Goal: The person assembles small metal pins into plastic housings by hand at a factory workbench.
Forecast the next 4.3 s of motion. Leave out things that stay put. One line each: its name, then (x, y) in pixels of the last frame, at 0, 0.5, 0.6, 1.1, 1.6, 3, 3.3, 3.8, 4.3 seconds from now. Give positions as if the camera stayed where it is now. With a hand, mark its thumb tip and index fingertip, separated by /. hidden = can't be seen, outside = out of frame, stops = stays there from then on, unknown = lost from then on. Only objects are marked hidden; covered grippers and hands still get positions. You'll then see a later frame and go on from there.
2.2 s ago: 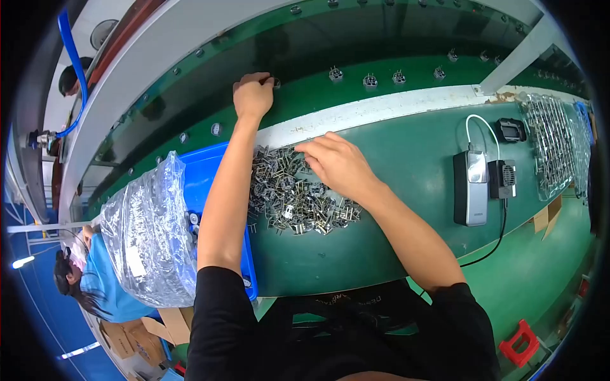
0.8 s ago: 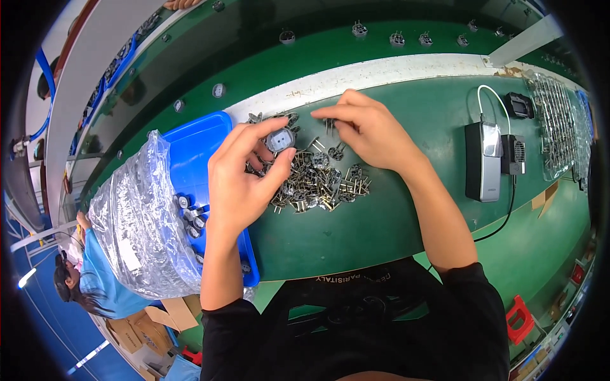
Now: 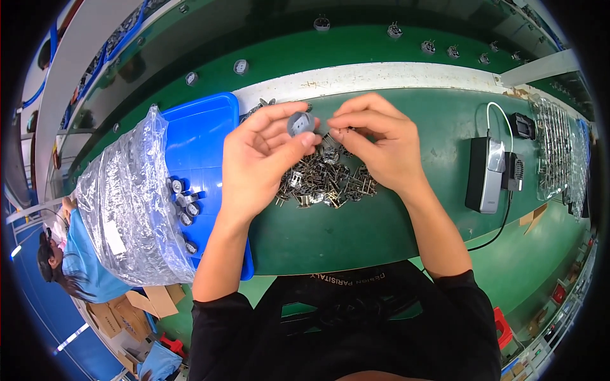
grey plastic housing: (300, 124) (320, 146) (321, 148) (304, 124) (258, 44) (317, 28) stops
grey plastic housing: (241, 67) (241, 67) (241, 67) (241, 67) (241, 67) (398, 116) (416, 113) (310, 46) (351, 40)
grey plastic housing: (192, 78) (192, 78) (192, 78) (192, 78) (192, 78) (192, 78) (192, 78) (230, 60) (254, 51)
metal pin insert: (345, 130) (331, 143) (329, 145) (308, 116) hidden hidden hidden hidden hidden
metal pin insert: hidden hidden hidden hidden (330, 138) (352, 113) (351, 111) (293, 48) hidden
metal pin insert: hidden hidden hidden hidden hidden (358, 153) (358, 153) (352, 148) (350, 120)
left hand: (310, 137)/(303, 106) (320, 165)/(326, 127) (322, 167)/(329, 128) (294, 123)/(301, 102) (252, 41)/(251, 39) (352, 133)/(348, 99) (351, 127)/(351, 96) (288, 46)/(285, 44) (255, 60)/(248, 46)
right hand: (338, 131)/(328, 119) (329, 147)/(329, 135) (328, 146)/(327, 135) (340, 131)/(330, 120) (338, 137)/(332, 131) (357, 113)/(359, 103) (358, 110)/(360, 100) (360, 153)/(348, 145) (356, 124)/(344, 113)

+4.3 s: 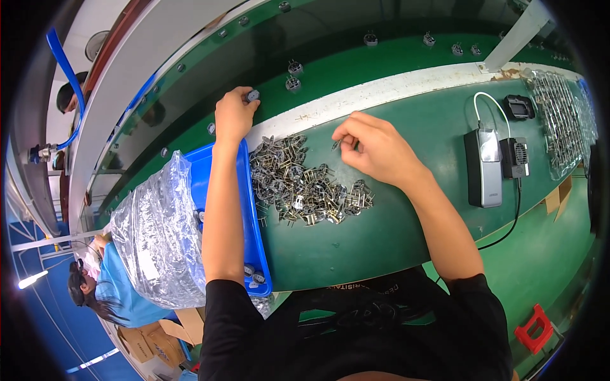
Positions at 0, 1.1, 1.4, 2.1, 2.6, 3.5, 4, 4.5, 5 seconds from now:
grey plastic housing: (252, 95) (333, 135) (334, 137) (270, 91) (349, 59) stops
grey plastic housing: (212, 128) (212, 128) (212, 128) (232, 115) (242, 109) (324, 131) (332, 133) (326, 131) (332, 136)
metal pin insert: (337, 144) (337, 131) (333, 137) hidden hidden hidden hidden hidden hidden
metal pin insert: hidden hidden hidden (319, 172) (331, 152) (338, 134) (334, 138) (326, 134) (332, 138)
left hand: (256, 102)/(248, 90) (328, 152)/(326, 118) (331, 154)/(327, 120) (268, 87)/(263, 78) (246, 115)/(240, 102) (325, 149)/(326, 120) (331, 151)/(330, 125) (317, 136)/(319, 122) (330, 149)/(332, 125)
right hand: (348, 145)/(334, 138) (343, 129)/(344, 110) (339, 135)/(339, 124) (328, 179)/(322, 170) (335, 153)/(327, 146) (347, 130)/(344, 112) (341, 136)/(340, 130) (330, 148)/(323, 127) (332, 133)/(331, 123)

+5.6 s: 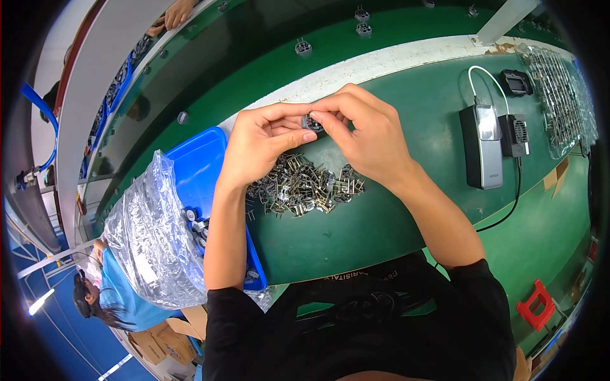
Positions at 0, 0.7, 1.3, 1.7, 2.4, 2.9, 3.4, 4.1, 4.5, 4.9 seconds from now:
grey plastic housing: (312, 122) (259, 86) (281, 69) stops
grey plastic housing: (182, 117) (182, 117) (197, 105) (261, 99) (241, 137) (279, 138) (288, 124) (252, 114) (234, 109) (219, 106)
grey plastic housing: hidden hidden hidden hidden hidden hidden hidden (249, 274) (250, 276) (236, 228)
grey plastic housing: hidden hidden hidden hidden hidden hidden hidden (239, 266) (232, 251) (225, 234)
metal pin insert: (315, 123) (261, 84) hidden hidden hidden hidden hidden hidden hidden hidden
metal pin insert: hidden hidden hidden (323, 114) (335, 110) (314, 127) (303, 120) hidden hidden hidden
metal pin insert: hidden hidden hidden hidden hidden hidden hidden (327, 133) (317, 139) (305, 148)
left hand: (309, 134)/(312, 108) (256, 84)/(256, 79) (201, 105)/(196, 96) (273, 110)/(267, 86) (311, 125)/(310, 94) (319, 149)/(318, 116) (291, 122)/(299, 104) (190, 168)/(189, 163) (247, 282)/(253, 267) (240, 237)/(234, 223)
right hand: (319, 115)/(321, 112) (304, 154)/(294, 141) (321, 149)/(300, 138) (330, 111)/(313, 110) (332, 118)/(331, 102) (319, 126)/(316, 118) (319, 128)/(310, 119) (331, 126)/(321, 123) (336, 119)/(316, 122) (310, 145)/(298, 138)

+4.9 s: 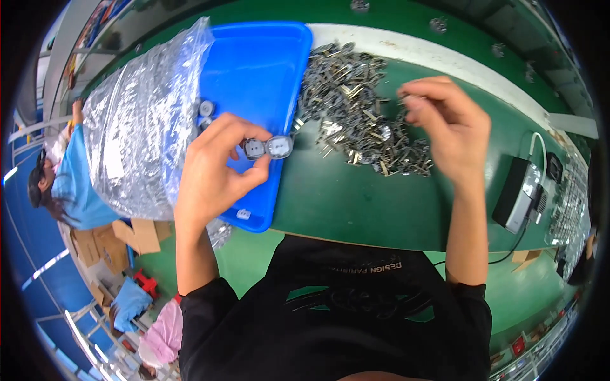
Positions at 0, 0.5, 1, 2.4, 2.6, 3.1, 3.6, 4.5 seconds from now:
grey plastic housing: (279, 147) (355, 110) (355, 116) (407, 20) stops
grey plastic housing: (254, 149) (325, 113) (324, 115) (322, 85) (330, 91) (352, 92) (363, 104) (370, 116)
metal pin insert: (404, 101) (363, 112) (361, 112) hidden hidden hidden hidden hidden
metal pin insert: hidden hidden hidden hidden (394, 124) (384, 119) (368, 112) (365, 120)
left hand: (262, 160)/(265, 140) (340, 128)/(333, 102) (342, 130)/(335, 105) (300, 83)/(330, 69) (297, 86)/(334, 73) (328, 107)/(346, 74) (347, 126)/(358, 87) (351, 134)/(363, 96)
right hand: (410, 102)/(405, 88) (370, 117)/(371, 103) (365, 116)/(361, 101) (397, 71)/(383, 63) (407, 126)/(393, 117) (434, 105)/(425, 94) (378, 113)/(382, 97) (380, 121)/(379, 109)

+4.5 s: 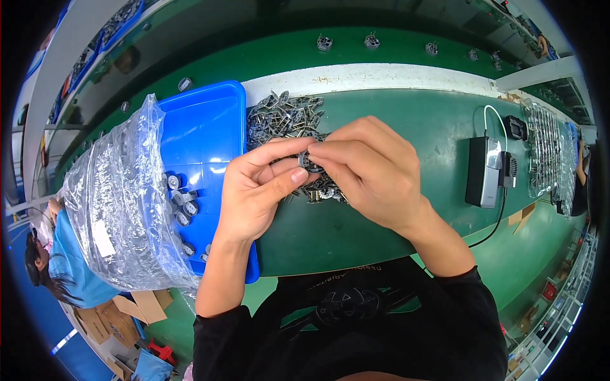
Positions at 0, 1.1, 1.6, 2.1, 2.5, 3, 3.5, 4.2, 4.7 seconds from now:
grey plastic housing: (309, 162) (302, 22) stops
grey plastic housing: (185, 84) (185, 84) (218, 76) (327, 129) (349, 147) (280, 60) (260, 30) stops
grey plastic housing: (125, 106) (125, 106) (125, 106) (125, 106) (125, 106) (125, 106) (125, 106) (268, 77) (346, 131)
metal pin insert: hidden (341, 140) (351, 137) (365, 130) (354, 147) hidden hidden hidden hidden
left hand: (304, 175)/(306, 137) (217, 42)/(216, 36) (226, 87)/(220, 69) (329, 148)/(329, 114) (349, 167)/(353, 130) (268, 67)/(272, 50) (201, 44)/(199, 41) (270, 93)/(258, 73) (339, 164)/(334, 125)
right hand: (327, 156)/(321, 148) (354, 145)/(348, 134) (368, 137)/(366, 133) (371, 131)/(368, 117) (357, 145)/(357, 132) (374, 125)/(363, 106) (352, 144)/(356, 137) (362, 135)/(366, 126) (354, 146)/(356, 134)

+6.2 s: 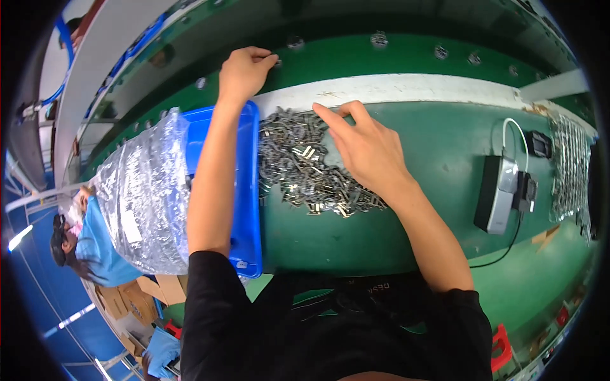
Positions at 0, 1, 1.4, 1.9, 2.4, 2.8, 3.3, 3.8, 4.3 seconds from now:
grey plastic housing: (276, 63) (341, 47) stops
grey plastic housing: (201, 83) (316, 144) (314, 145) (327, 157) (311, 117) (258, 62) (272, 58) stops
grey plastic housing: hidden hidden hidden (188, 102) (188, 102) (188, 102) (215, 90) (240, 81) (343, 142)
metal pin insert: hidden (347, 142) (359, 134) (336, 160) hidden hidden hidden hidden hidden
metal pin insert: hidden hidden hidden hidden hidden (329, 140) (341, 157) (357, 141) (349, 141)
left hand: (271, 57)/(264, 53) (304, 162)/(307, 130) (312, 165)/(312, 129) (335, 179)/(328, 149) (291, 121)/(290, 104) (252, 60)/(249, 57) (189, 94)/(182, 89) (234, 95)/(232, 77) (336, 163)/(340, 131)
right hand: (341, 137)/(326, 117) (348, 144)/(347, 129) (359, 136)/(347, 122) (341, 159)/(345, 150) (342, 154)/(334, 136) (342, 149)/(329, 135) (344, 158)/(340, 141) (359, 136)/(357, 130) (355, 142)/(348, 129)

